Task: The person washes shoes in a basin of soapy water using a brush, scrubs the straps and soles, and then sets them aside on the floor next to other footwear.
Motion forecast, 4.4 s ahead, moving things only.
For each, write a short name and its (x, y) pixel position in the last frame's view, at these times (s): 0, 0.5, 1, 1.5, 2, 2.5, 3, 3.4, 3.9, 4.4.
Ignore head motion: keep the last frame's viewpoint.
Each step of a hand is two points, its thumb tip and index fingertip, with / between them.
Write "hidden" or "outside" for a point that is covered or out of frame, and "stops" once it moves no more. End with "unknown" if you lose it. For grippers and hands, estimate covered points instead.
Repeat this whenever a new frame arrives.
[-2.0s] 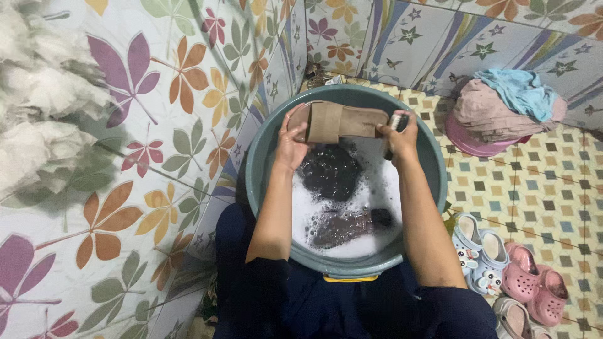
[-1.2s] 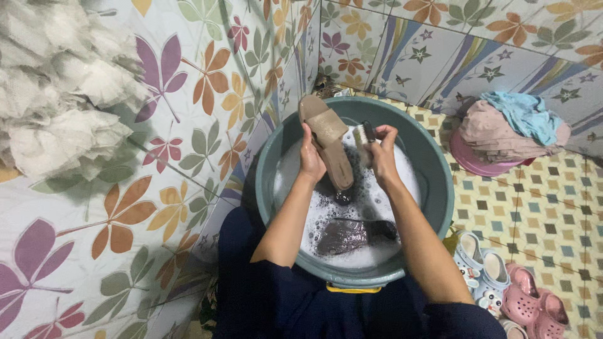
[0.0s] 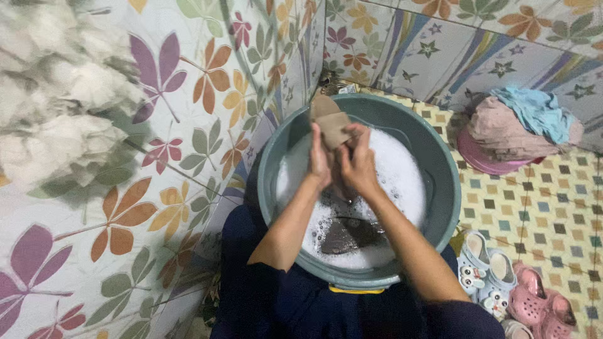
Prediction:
beige slide sandal: (334, 139) (324, 133) (312, 132) (330, 139) (340, 148) (341, 151) (323, 136) (316, 136) (329, 147) (332, 151)
dark scrub brush with pale bristles: (347, 155) (341, 155) (333, 157) (347, 150) (357, 152) (353, 152) (340, 154) (338, 158) (346, 149) (344, 148)
left hand: (310, 128)/(332, 124) (297, 124)/(324, 117) (284, 121)/(307, 111) (305, 120)/(341, 121) (320, 131)/(346, 128) (319, 134)/(347, 131) (298, 124)/(322, 117) (290, 125)/(316, 119) (303, 127)/(337, 128) (305, 129)/(336, 139)
right hand: (343, 146)/(349, 128) (338, 157)/(347, 140) (334, 169)/(347, 148) (341, 153)/(355, 129) (348, 149)/(366, 120) (347, 147)/(359, 123) (338, 163)/(349, 137) (337, 171)/(347, 142) (338, 154)/(348, 133) (340, 156)/(342, 141)

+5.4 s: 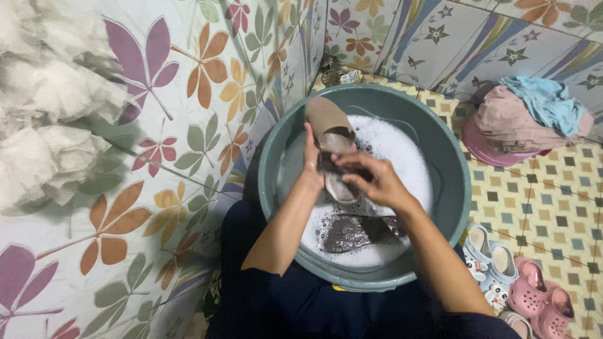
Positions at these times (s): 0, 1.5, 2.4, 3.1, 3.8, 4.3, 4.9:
beige slide sandal: (334, 146) (339, 157) (336, 219) (337, 222) (339, 216) (339, 221) (340, 224)
dark scrub brush with pale bristles: (343, 166) (350, 158) (354, 258) (358, 269) (352, 266) (352, 263) (358, 249)
left hand: (303, 123)/(345, 132) (312, 132)/(349, 139) (304, 199)/(346, 202) stops
right hand: (345, 179)/(339, 160) (349, 172)/(350, 156) (360, 273)/(358, 261) (364, 285)/(366, 276) (355, 278)/(358, 269) (357, 276)/(362, 267) (357, 264)/(364, 260)

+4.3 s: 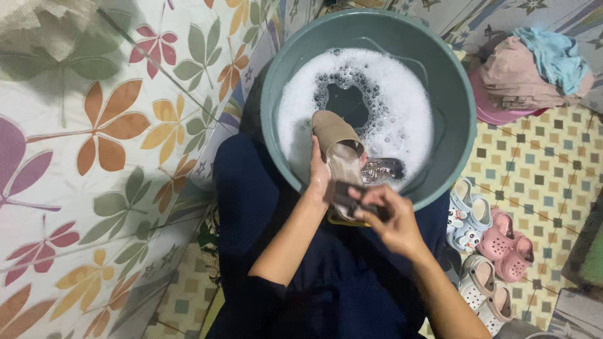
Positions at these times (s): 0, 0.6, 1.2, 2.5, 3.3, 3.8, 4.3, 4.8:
beige slide sandal: (341, 162) (341, 165) (338, 165) (341, 161) (354, 95) (361, 103) (362, 108) (365, 110)
dark scrub brush with pale bristles: (354, 199) (361, 185) (357, 176) (360, 186) (380, 92) (407, 74) (413, 59) (418, 80)
left hand: (311, 135)/(353, 142) (311, 138)/(353, 145) (308, 138)/(353, 148) (311, 139)/(351, 146) (352, 63)/(354, 65) (360, 92)/(354, 60) (362, 94)/(369, 70) (375, 106)/(374, 65)
right hand: (358, 211)/(364, 202) (359, 200)/(366, 197) (354, 187)/(363, 188) (358, 199)/(366, 199) (379, 96)/(392, 67) (406, 64)/(431, 40) (416, 40)/(445, 6) (416, 73)/(444, 39)

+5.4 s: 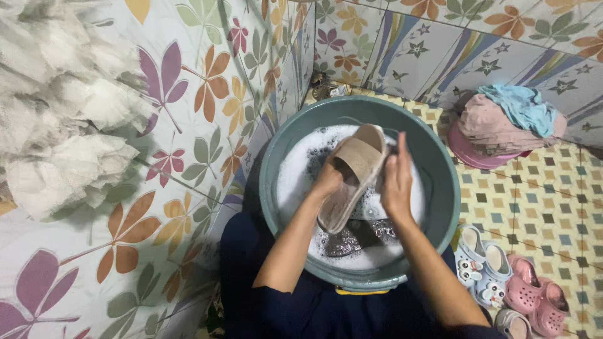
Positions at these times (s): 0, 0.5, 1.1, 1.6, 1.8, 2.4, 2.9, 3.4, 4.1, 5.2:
beige slide sandal: (352, 176) (347, 169) (345, 165) (349, 172) (344, 164) (341, 163) (352, 176) (347, 177) (340, 157) (352, 159)
dark scrub brush with pale bristles: (387, 168) (369, 165) (361, 176) (376, 151) (362, 192) (362, 180) (388, 142) (396, 137) (397, 147) (376, 157)
left hand: (350, 165)/(351, 139) (339, 165)/(339, 132) (340, 163)/(336, 141) (345, 164)/(338, 140) (336, 159)/(335, 140) (334, 159)/(335, 149) (345, 170)/(346, 141) (341, 187)/(337, 163) (333, 150)/(328, 134) (358, 159)/(343, 133)
right hand: (392, 157)/(402, 133) (367, 166)/(379, 138) (356, 172)/(378, 145) (371, 146)/(392, 122) (357, 195)/(374, 167) (358, 180)/(374, 153) (388, 135)/(403, 111) (394, 125)/(395, 116) (395, 129)/(398, 121) (364, 153)/(371, 136)

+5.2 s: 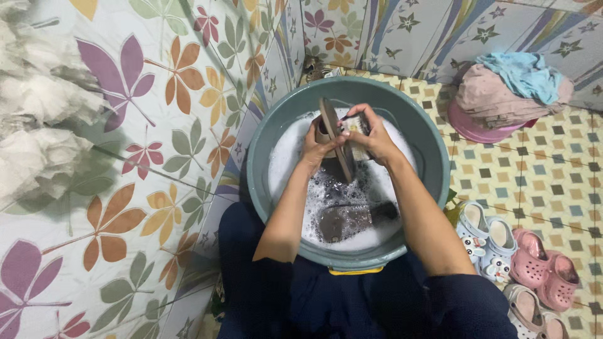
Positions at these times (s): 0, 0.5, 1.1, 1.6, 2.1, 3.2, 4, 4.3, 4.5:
beige slide sandal: (335, 141) (331, 140) (322, 138) (308, 145) (319, 145) (304, 140) (305, 137) (317, 142) (307, 142)
dark scrub brush with pale bristles: (357, 137) (362, 137) (362, 132) (362, 119) (312, 150) (314, 148) (314, 147) (319, 135) (313, 141)
left hand: (342, 141)/(327, 116) (318, 127)/(314, 111) (312, 123)/(311, 120) (273, 123)/(270, 126) (280, 127)/(284, 135) (263, 130)/(266, 141) (257, 128)/(280, 135) (304, 122)/(318, 132) (289, 116)/(289, 111)
right hand: (344, 134)/(350, 115) (341, 140)/(351, 121) (360, 120)/(363, 100) (375, 106)/(371, 94) (305, 159)/(311, 135) (303, 157)/(313, 137) (304, 154)/(315, 134) (309, 143)/(324, 123) (305, 148)/(317, 129)

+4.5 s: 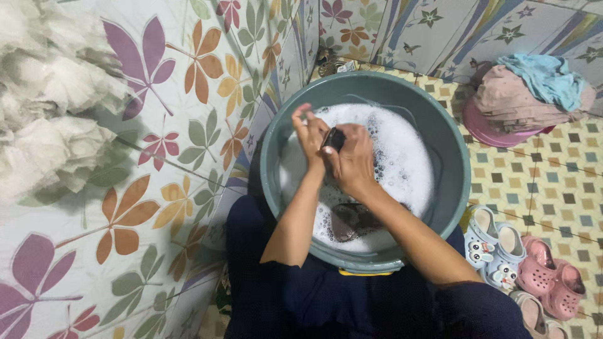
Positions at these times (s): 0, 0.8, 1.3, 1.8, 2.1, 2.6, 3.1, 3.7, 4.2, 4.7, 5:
beige slide sandal: (326, 141) (323, 143) (326, 141) (323, 148) (321, 146) (348, 159) (347, 163) (352, 148) (357, 148) (354, 139) (354, 162)
dark scrub brush with pale bristles: (335, 141) (324, 156) (330, 145) (334, 156) (334, 157) (360, 124) (362, 136) (375, 121) (379, 122) (391, 121) (401, 115)
left hand: (310, 113)/(309, 108) (291, 111)/(291, 112) (310, 114)/(304, 109) (300, 117)/(303, 121) (284, 114)/(289, 117) (337, 119)/(323, 111) (338, 138)/(315, 90) (350, 141)/(354, 131) (351, 140)/(356, 128) (345, 127)/(345, 121) (340, 161)/(348, 147)
right hand: (326, 148)/(341, 129) (313, 173)/(326, 145) (318, 154)/(334, 129) (322, 171)/(328, 144) (328, 172)/(335, 145) (355, 120)/(361, 109) (349, 153)/(351, 129) (370, 121)/(372, 109) (369, 121)/(378, 106) (378, 115)/(389, 105) (393, 105)/(400, 105)

